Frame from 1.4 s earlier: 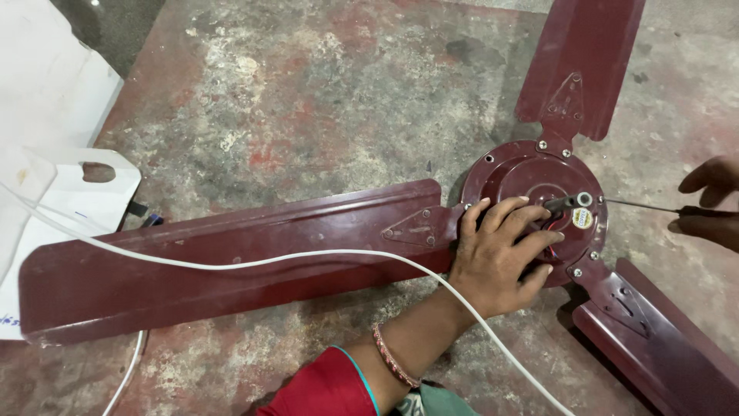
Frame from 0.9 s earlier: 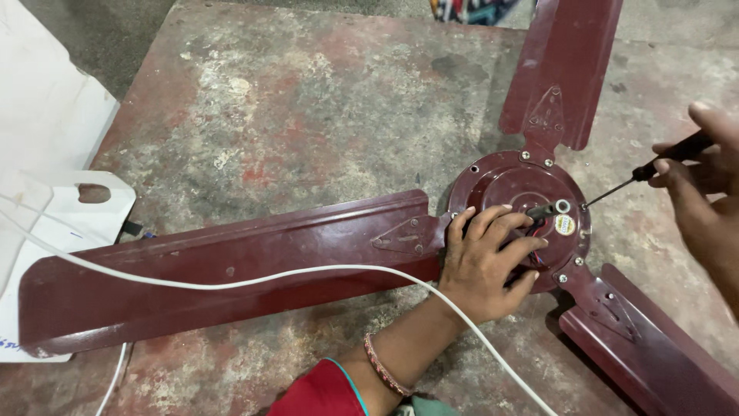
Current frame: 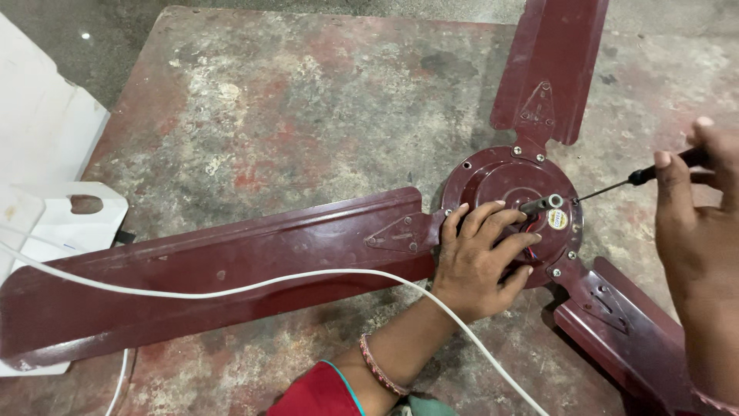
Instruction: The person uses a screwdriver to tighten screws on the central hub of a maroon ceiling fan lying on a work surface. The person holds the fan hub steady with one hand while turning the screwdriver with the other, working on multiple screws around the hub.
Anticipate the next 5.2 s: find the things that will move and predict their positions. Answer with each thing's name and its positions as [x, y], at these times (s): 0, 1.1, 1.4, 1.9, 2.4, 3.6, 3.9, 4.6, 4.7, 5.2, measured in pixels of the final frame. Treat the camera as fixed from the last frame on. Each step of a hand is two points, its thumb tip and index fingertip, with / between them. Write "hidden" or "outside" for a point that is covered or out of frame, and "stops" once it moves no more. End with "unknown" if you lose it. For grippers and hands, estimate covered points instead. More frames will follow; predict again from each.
black-handled screwdriver: [639, 177] [633, 180] [644, 188] [647, 181] [656, 182] [650, 191] [657, 186] [653, 192] [655, 188] [641, 190]
right hand: [670, 165]/[698, 140] [664, 167]/[688, 150] [677, 165]/[706, 153] [679, 180]/[710, 159] [697, 177]/[737, 148] [672, 189]/[717, 179] [686, 181]/[736, 152] [673, 181]/[733, 158] [684, 183]/outside [651, 190]/[696, 179]

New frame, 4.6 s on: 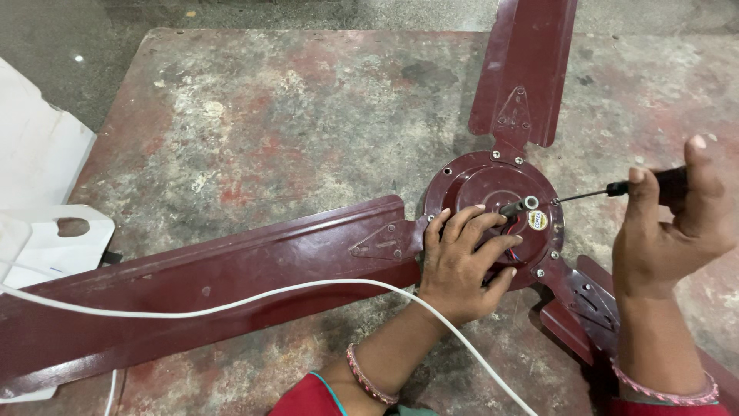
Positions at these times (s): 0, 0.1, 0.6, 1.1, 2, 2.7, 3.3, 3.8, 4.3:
right hand: [640, 177]/[691, 153] [649, 178]/[700, 149] [621, 187]/[662, 174] [619, 186]/[705, 153] [633, 181]/[680, 156] [624, 189]/[677, 170] [630, 175]/[671, 161] [626, 185]/[696, 154] [633, 190]/[697, 164]

